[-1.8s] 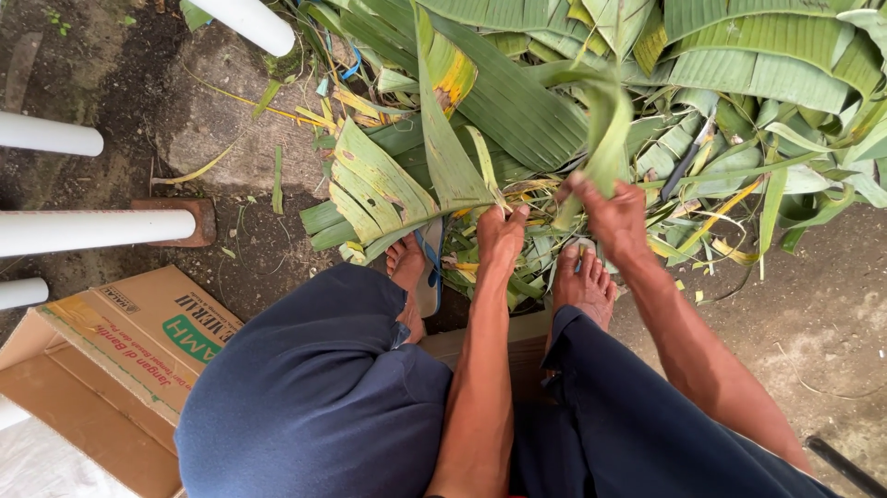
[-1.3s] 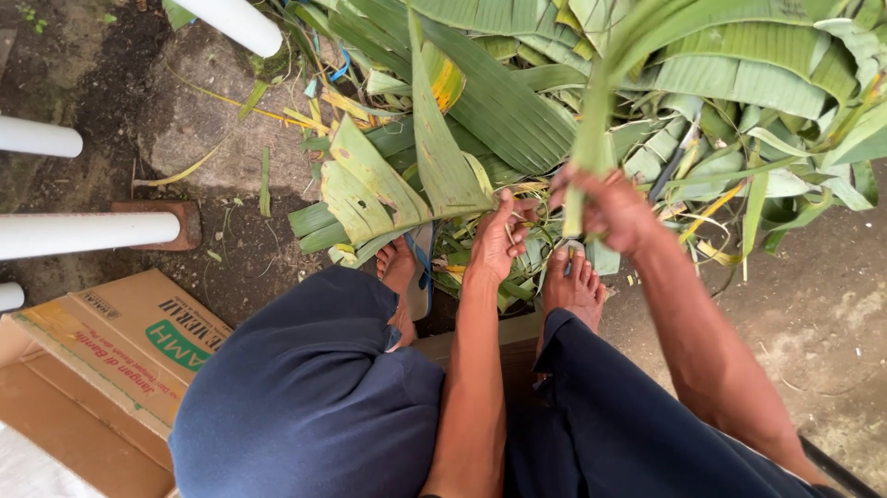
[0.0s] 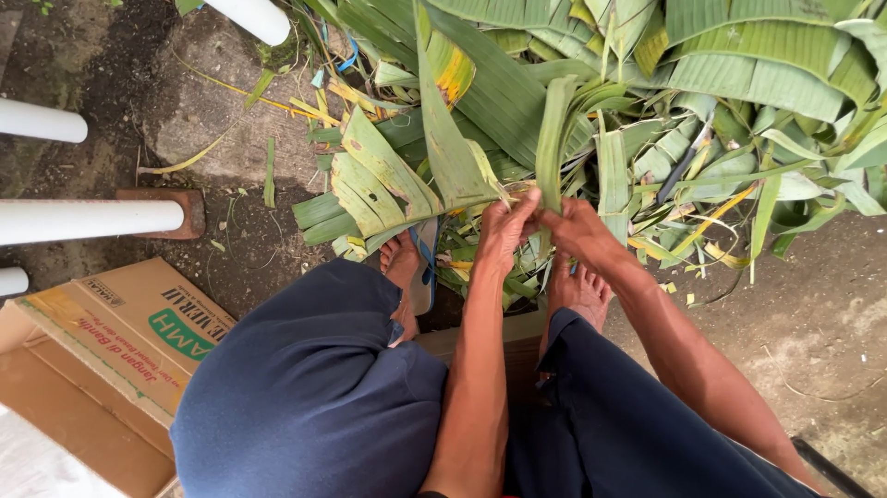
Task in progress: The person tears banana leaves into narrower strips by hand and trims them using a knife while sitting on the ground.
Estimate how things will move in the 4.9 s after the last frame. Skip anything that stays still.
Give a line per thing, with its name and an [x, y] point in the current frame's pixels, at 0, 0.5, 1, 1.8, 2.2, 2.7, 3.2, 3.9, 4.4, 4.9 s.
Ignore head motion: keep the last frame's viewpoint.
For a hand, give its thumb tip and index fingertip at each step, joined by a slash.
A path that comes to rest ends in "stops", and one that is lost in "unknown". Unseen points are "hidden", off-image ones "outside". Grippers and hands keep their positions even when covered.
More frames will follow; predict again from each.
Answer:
yellow-spotted banana leaf piece: [423, 169] [426, 172] [438, 163] [431, 166] [432, 165] [468, 117] [514, 101] [513, 95] [510, 89] [481, 73]
bundle of banana leaf strips: [550, 159] [660, 114] [576, 145] [538, 174] [598, 147] [593, 112] [624, 84] [622, 80] [622, 81] [592, 90]
left hand: [529, 190]/[537, 199] [514, 229]/[517, 245] [488, 219]/[493, 227] [533, 192]/[536, 211] [464, 207]/[469, 222] [494, 169]/[481, 156] [539, 168]/[525, 155] [542, 156]/[531, 142] [538, 156]/[524, 136] [484, 165]/[476, 153]
right hand: [530, 205]/[538, 224] [621, 131]/[601, 150] [564, 188]/[554, 197] [533, 214]/[530, 236] [581, 178]/[572, 194] [553, 145]/[554, 156] [571, 133]/[583, 139] [570, 132]/[585, 140] [567, 127]/[577, 135] unknown

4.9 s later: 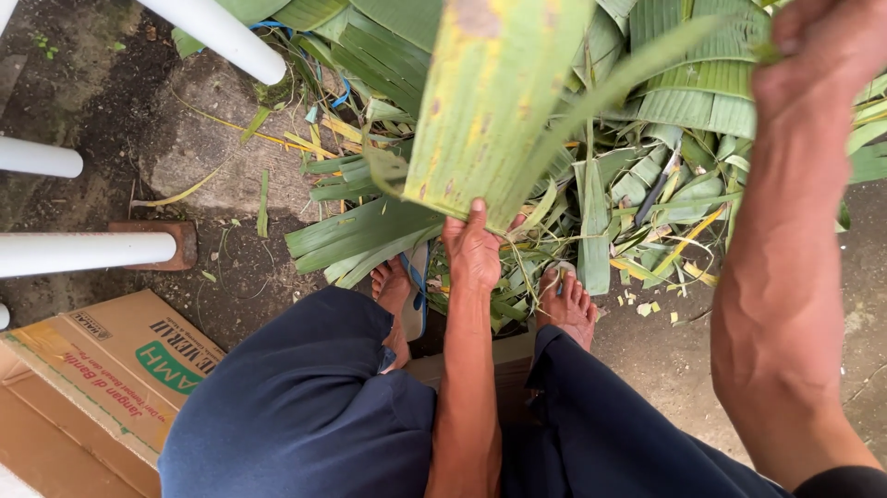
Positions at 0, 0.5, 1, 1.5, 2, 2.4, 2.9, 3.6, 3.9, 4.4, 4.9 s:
yellow-spotted banana leaf piece: [478, 118] [464, 150] [460, 158] [461, 160] [472, 159] [482, 157] [485, 155] [487, 163] [488, 165] [486, 166] [508, 164]
bundle of banana leaf strips: [581, 134] [557, 141] [576, 146] [604, 128] [583, 140] [558, 148] [558, 146] [556, 147] [554, 149] [550, 152] [613, 110]
left hand: [483, 201]/[474, 190] [474, 210]/[474, 202] [482, 208]/[489, 216] [487, 206]/[494, 222] [499, 207]/[508, 212] [516, 214]/[512, 217] [492, 210]/[510, 215] [498, 221]/[495, 215] [498, 222]/[495, 216] [494, 224]/[491, 216] [497, 208]/[500, 201]

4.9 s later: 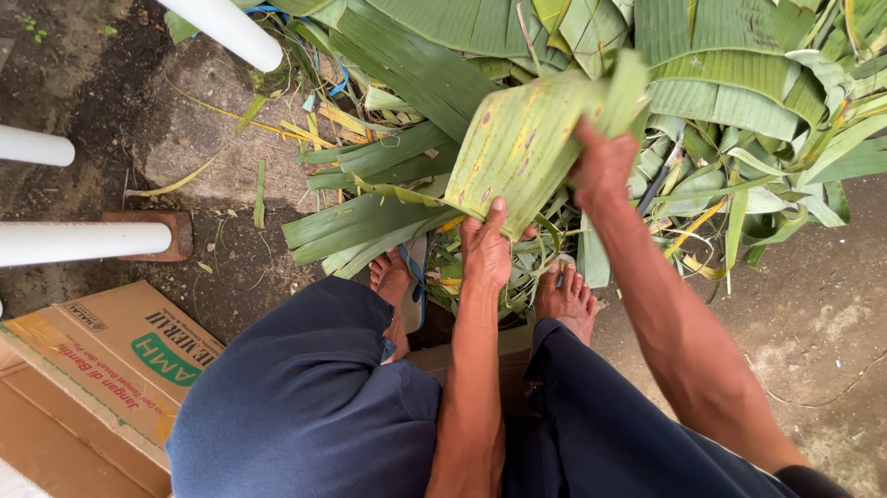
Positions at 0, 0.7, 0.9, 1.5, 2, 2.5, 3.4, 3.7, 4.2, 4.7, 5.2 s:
yellow-spotted banana leaf piece: [513, 152] [483, 152] [453, 159] [454, 157] [482, 149] [489, 150] [504, 152] [504, 148] [498, 158] [498, 135] [480, 152]
bundle of banana leaf strips: [622, 97] [559, 150] [578, 136] [640, 116] [566, 144] [553, 139] [564, 137] [563, 134] [553, 134] [746, 28] [547, 144]
left hand: [502, 198]/[504, 190] [474, 195]/[479, 195] [473, 196]/[484, 204] [470, 195]/[489, 209] [497, 203]/[506, 203] [503, 208]/[506, 206] [503, 207]/[505, 203] [501, 211]/[502, 208] [508, 197]/[510, 191] [487, 200]/[489, 191] [489, 197]/[499, 197]
right hand: [581, 117]/[588, 121] [522, 178]/[534, 194] [530, 175]/[546, 187] [614, 120]/[621, 134] [547, 165]/[547, 170] [526, 172]/[533, 188] [526, 185]/[530, 180] [525, 183]/[529, 179] [527, 181]/[530, 187] [702, 22]/[715, 26] [526, 175]/[537, 186]

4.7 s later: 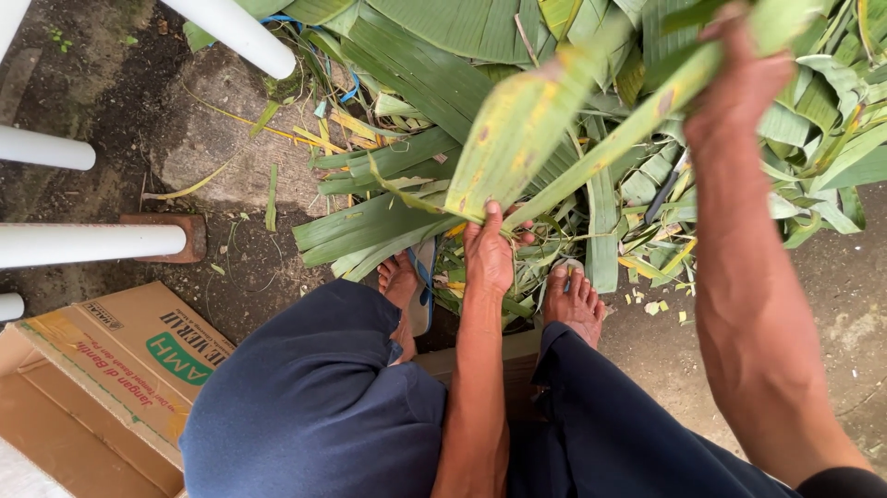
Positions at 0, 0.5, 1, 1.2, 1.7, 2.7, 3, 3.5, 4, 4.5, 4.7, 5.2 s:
yellow-spotted banana leaf piece: [506, 138] [487, 156] [470, 160] [455, 154] [489, 152] [501, 159] [501, 157] [439, 20] [426, 41] [413, 52] stops
bundle of banana leaf strips: [755, 30] [555, 147] [621, 130] [641, 116] [586, 143] [580, 147] [574, 143] [766, 49] [572, 130] [549, 144] [536, 166] [511, 143]
left hand: [495, 203]/[497, 195] [497, 200]/[507, 200] [489, 204]/[506, 202] [479, 202]/[497, 201] [509, 203]/[525, 203] [523, 207]/[534, 205] [519, 209]/[531, 207] [527, 31]/[544, 55] [484, 183]/[459, 198] [563, 167]/[545, 178] [529, 136]/[539, 147] [488, 115]/[508, 114]
right hand: [710, 25]/[723, 29] [534, 178]/[545, 189] [584, 139]/[591, 150] [620, 128]/[625, 142] [569, 164]/[564, 167] [559, 168]/[542, 181] [558, 170]/[544, 183] [721, 68]/[679, 89] [561, 171]/[552, 184] [527, 195]/[533, 189] [535, 236]/[528, 243] [633, 178]/[652, 193]

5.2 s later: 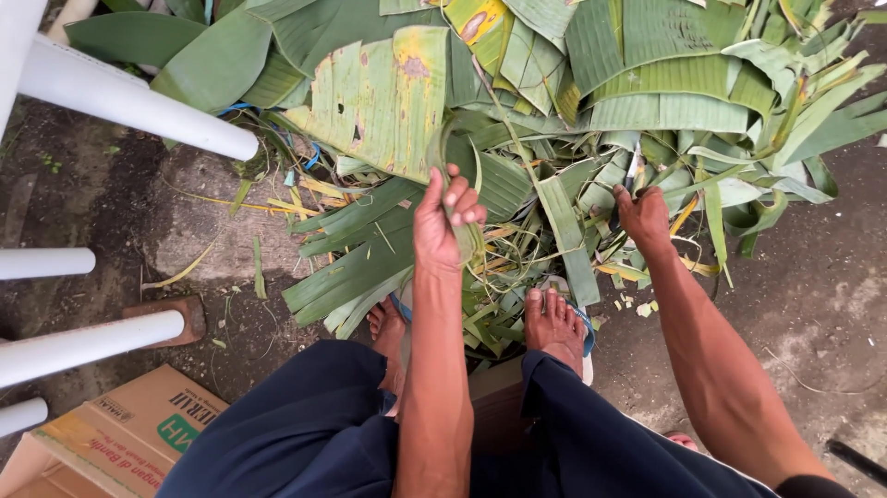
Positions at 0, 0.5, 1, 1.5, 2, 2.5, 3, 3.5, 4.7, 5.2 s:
bundle of banana leaf strips: [460, 194] [460, 198] [439, 188] [353, 181] [230, 123] [396, 128] [387, 128] [405, 136] [404, 146] [410, 143]
small black-handled knife: [631, 180] [644, 211] [615, 185] [507, 195] [528, 192] [559, 171] [544, 249] [598, 191] [631, 229] [600, 215]
left hand: [433, 172]/[451, 168] [417, 158]/[447, 152] [375, 142]/[420, 130] [296, 133]/[342, 111] [330, 180]/[317, 76] [444, 141]/[440, 86] [420, 137]/[422, 85] [461, 154]/[448, 101] [453, 160]/[447, 102] [460, 160]/[458, 100]
right hand: [603, 192]/[627, 203] [622, 224]/[649, 213] [578, 198]/[571, 206] [453, 229]/[452, 243] [469, 198]/[474, 244] [569, 165]/[527, 237] [586, 193]/[526, 256] [520, 204]/[560, 147] [681, 188]/[596, 191] [600, 206]/[551, 245]

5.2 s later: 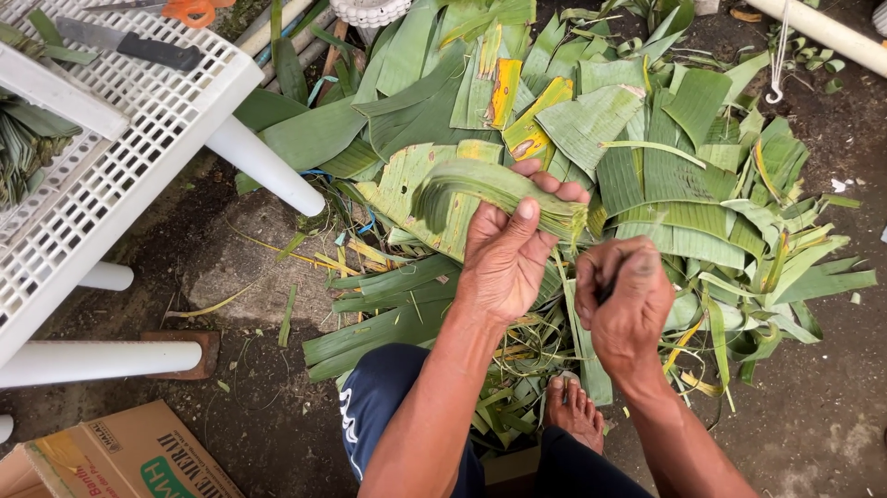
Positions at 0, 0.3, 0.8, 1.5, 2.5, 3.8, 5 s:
bundle of banana leaf strips: [499, 187] [506, 192] [508, 195] [513, 196] [518, 197] [496, 223] [583, 209]
small black-handled knife: [631, 256] [585, 230] [589, 235] [595, 232] [618, 250] [555, 264] [604, 236]
left hand: [536, 202]/[537, 165] [541, 209]/[544, 174] [537, 209]/[543, 176] [540, 211]/[546, 179] [556, 220]/[557, 183] [472, 186]/[499, 183] [555, 287]/[552, 268]
right hand: [631, 250]/[588, 279] [599, 254]/[571, 286] [600, 247]/[566, 284] [607, 254]/[570, 285] [657, 239]/[590, 271] [533, 272]/[525, 286] [558, 246]/[577, 232]

